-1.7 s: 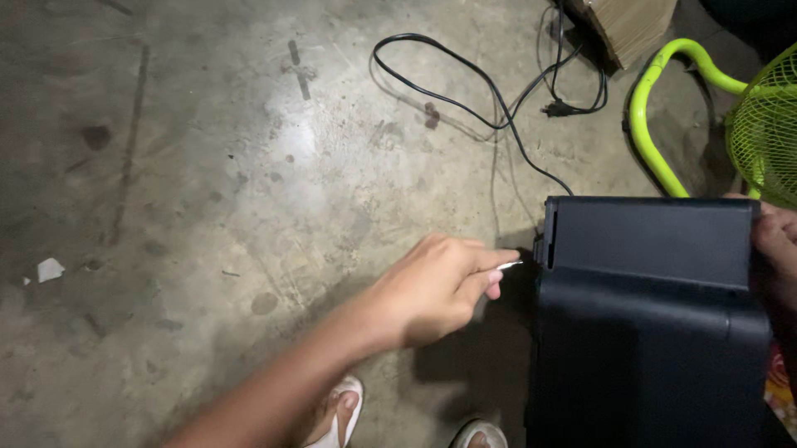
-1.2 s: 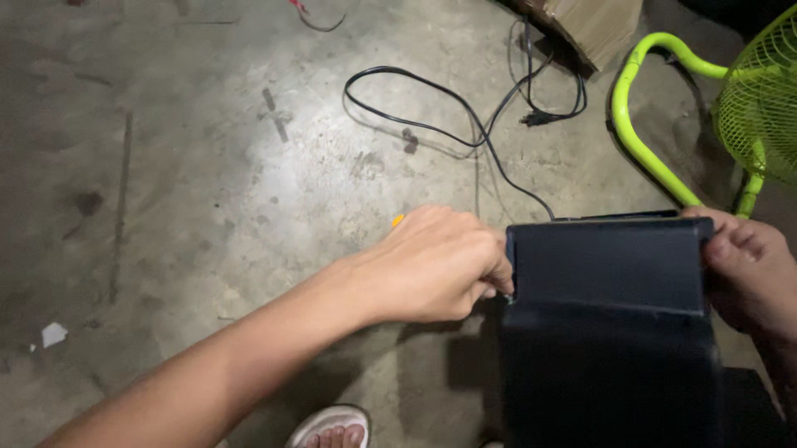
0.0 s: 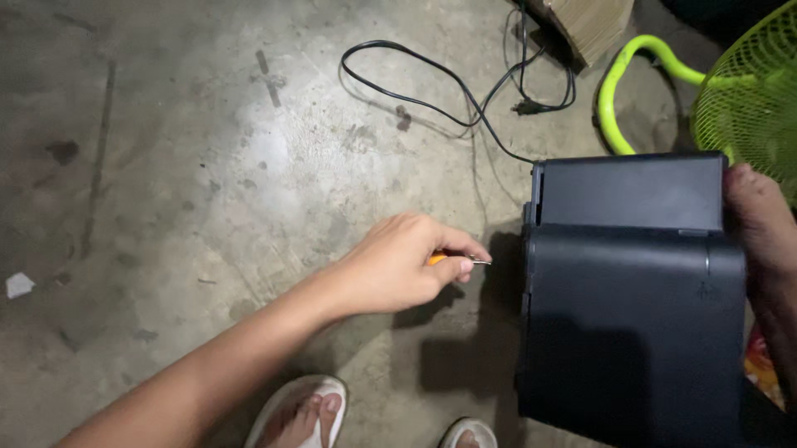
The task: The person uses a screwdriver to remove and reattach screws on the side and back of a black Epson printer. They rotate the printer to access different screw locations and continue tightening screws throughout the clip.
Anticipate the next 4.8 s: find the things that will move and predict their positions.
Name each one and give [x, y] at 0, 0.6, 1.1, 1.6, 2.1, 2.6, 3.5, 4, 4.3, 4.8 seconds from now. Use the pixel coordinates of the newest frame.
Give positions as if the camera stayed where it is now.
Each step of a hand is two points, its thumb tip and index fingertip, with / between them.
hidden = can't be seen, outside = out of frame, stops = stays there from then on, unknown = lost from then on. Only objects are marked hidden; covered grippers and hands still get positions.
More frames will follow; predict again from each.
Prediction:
black Epson printer: [631, 302] [618, 313] [623, 317] [618, 338] [634, 315] [654, 299] [663, 295] [665, 299] [668, 299] [651, 287]
orange-handled screwdriver: [441, 259] [473, 293] [490, 296] [497, 302] [481, 303] [494, 305] [485, 288] [499, 291] [501, 293] [486, 259]
left hand: [465, 267]/[483, 261] [510, 320]/[496, 306] [531, 323]/[507, 308] [534, 336]/[509, 308] [497, 289]/[515, 326] [512, 299]/[521, 328] [480, 296]/[517, 276] [490, 296]/[523, 276] [498, 301]/[525, 284] [557, 310]/[562, 312]
right hand: [736, 174]/[694, 196] [731, 171]/[686, 200] [730, 179]/[690, 208] [567, 284]/[550, 252] [650, 235]/[643, 227] [751, 218]/[736, 221] [727, 191]/[696, 209] [717, 180]/[693, 201] [710, 189]/[689, 208] [708, 184]/[695, 205]

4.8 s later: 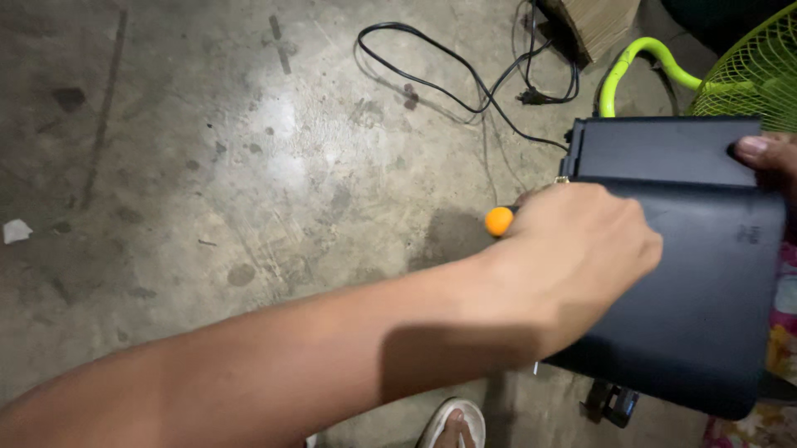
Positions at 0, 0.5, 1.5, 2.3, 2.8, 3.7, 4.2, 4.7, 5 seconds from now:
black Epson printer: [666, 261] [636, 256] [611, 252] [606, 269] [608, 274] [601, 265] [601, 265] [624, 272] [624, 274]
orange-handled screwdriver: [517, 218] [497, 219] hidden hidden [475, 265] [481, 271] [455, 295] [417, 290] [403, 284]
left hand: [591, 268]/[595, 270] [571, 253]/[584, 258] [519, 269]/[513, 265] [497, 267]/[485, 261] [490, 265]/[502, 248] [490, 253]/[494, 226] [475, 255]/[483, 241] [435, 250]/[441, 253] [418, 248]/[427, 254]
right hand: [733, 156]/[716, 179] [720, 142]/[720, 166] [689, 152]/[693, 173] [646, 171]/[669, 192] [639, 179]/[652, 198] [624, 176]/[641, 196] [611, 194]/[648, 174] [540, 209]/[609, 174] [536, 203]/[592, 173]

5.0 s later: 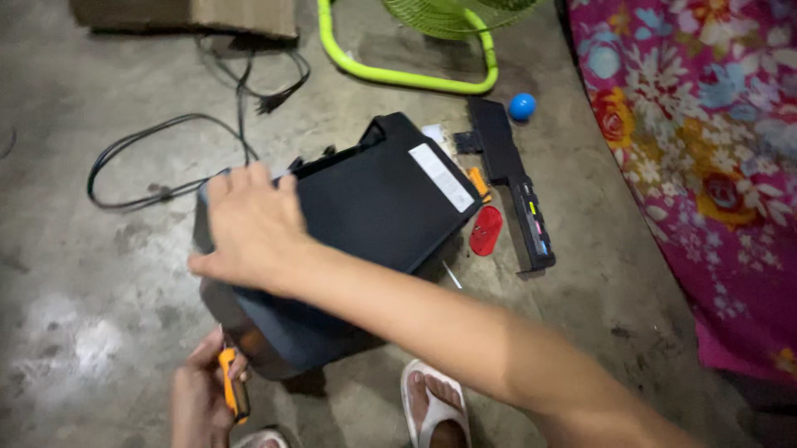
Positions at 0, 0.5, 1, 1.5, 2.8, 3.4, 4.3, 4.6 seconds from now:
black Epson printer: [339, 236] [331, 236] [275, 268] [255, 270] [278, 250] [276, 249] [290, 245] [286, 248]
orange-handled screwdriver: [232, 373] [227, 364] [236, 362] [237, 362] [218, 327] [190, 355] [199, 321] [208, 307]
left hand: [218, 335]/[233, 329] [218, 317]/[226, 322] [230, 316]/[240, 302] [226, 315]/[236, 302] [213, 317]/[215, 299] [203, 327]/[213, 313] [203, 321]/[214, 290] [217, 296]/[227, 275]
right hand: [197, 264]/[227, 196] [258, 331]/[237, 292] [203, 301]/[194, 285] [326, 289]/[341, 260] [350, 282]/[327, 265] [351, 272]/[334, 257] [378, 266]/[365, 249] [370, 270]/[353, 246]

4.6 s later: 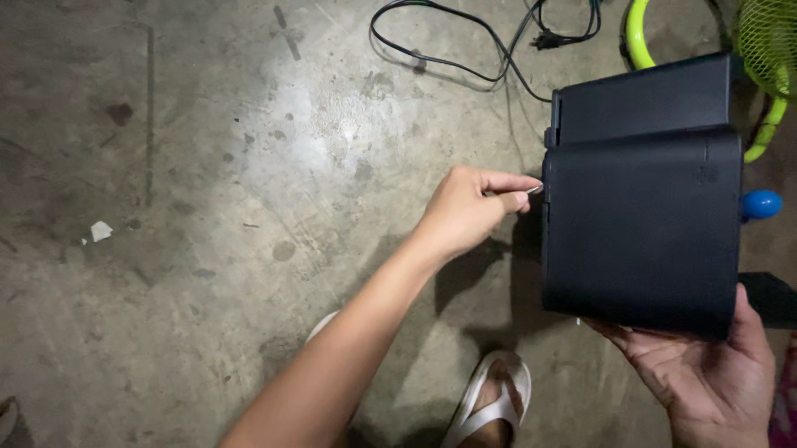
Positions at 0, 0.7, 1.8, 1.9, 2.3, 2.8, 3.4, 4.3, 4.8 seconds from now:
black Epson printer: [641, 202] [649, 214] [649, 216] [647, 216] [651, 219] [634, 285] [605, 284] [643, 280] [631, 276]
orange-handled screwdriver: [501, 197] [506, 189] [513, 173] [509, 170] [511, 169] [489, 194] [464, 259] [551, 163] [539, 178]
left hand: [525, 195]/[539, 183] [527, 190]/[540, 172] [549, 186]/[559, 159] [547, 186]/[558, 163] [552, 166]/[553, 160] [549, 199]/[543, 166] [443, 223]/[454, 228] [554, 168]/[544, 167] [551, 184]/[531, 179]
right hand: [739, 286]/[679, 246] [738, 294]/[686, 273] [738, 297]/[683, 270] [738, 297]/[687, 268] [745, 298]/[682, 270] [721, 311]/[688, 303] [647, 272]/[630, 277] [721, 312]/[690, 316] [721, 340]/[686, 339]

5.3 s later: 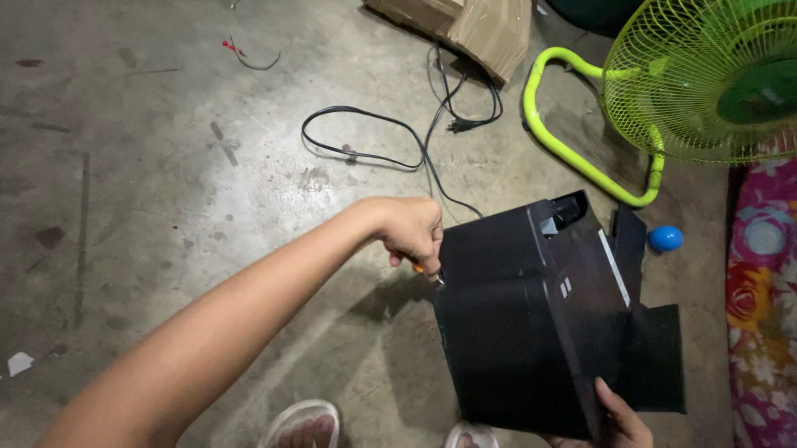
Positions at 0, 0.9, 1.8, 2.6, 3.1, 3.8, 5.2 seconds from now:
black Epson printer: [536, 317] [542, 324] [544, 326] [544, 319] [539, 307] [547, 263] [551, 266]
orange-handled screwdriver: [421, 268] [417, 276] [419, 272] [418, 280] [420, 262] [424, 301] [433, 286]
left hand: [431, 278]/[422, 268] [442, 284]/[433, 279] [429, 282]/[424, 278] [429, 293]/[423, 287] [419, 269]/[424, 266] [442, 301]/[455, 285] [454, 286]/[442, 281]
right hand: [602, 384]/[564, 376] [592, 384]/[568, 400] [597, 382]/[571, 399] [601, 410]/[577, 383] [595, 375]/[554, 371] [618, 333]/[567, 295] [613, 342]/[549, 301]

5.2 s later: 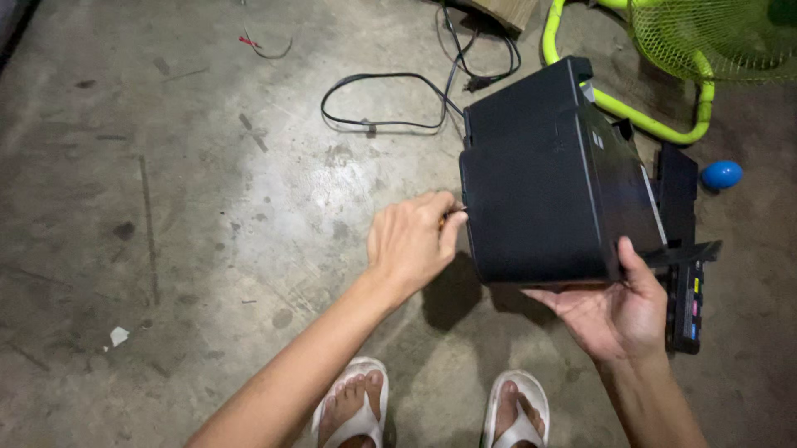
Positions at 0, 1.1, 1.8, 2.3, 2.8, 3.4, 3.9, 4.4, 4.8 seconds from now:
orange-handled screwdriver: [441, 221] [425, 233] [422, 221] [424, 213] [416, 221] [416, 224] [411, 225] [410, 220] [404, 224]
left hand: [461, 217]/[449, 215] [476, 288]/[434, 228] [431, 219]/[444, 206] [440, 208]/[441, 201] [431, 218]/[440, 208] [432, 214]/[435, 207] [430, 216]/[419, 217] [432, 209]/[425, 207] [421, 216]/[417, 216]
right hand: [626, 238]/[561, 217] [584, 237]/[540, 218] [585, 233]/[541, 213] [516, 262]/[533, 271] [533, 250]/[534, 242] [526, 246]/[530, 241] [520, 247]/[524, 238] [516, 240]/[525, 229] [499, 240]/[506, 236]

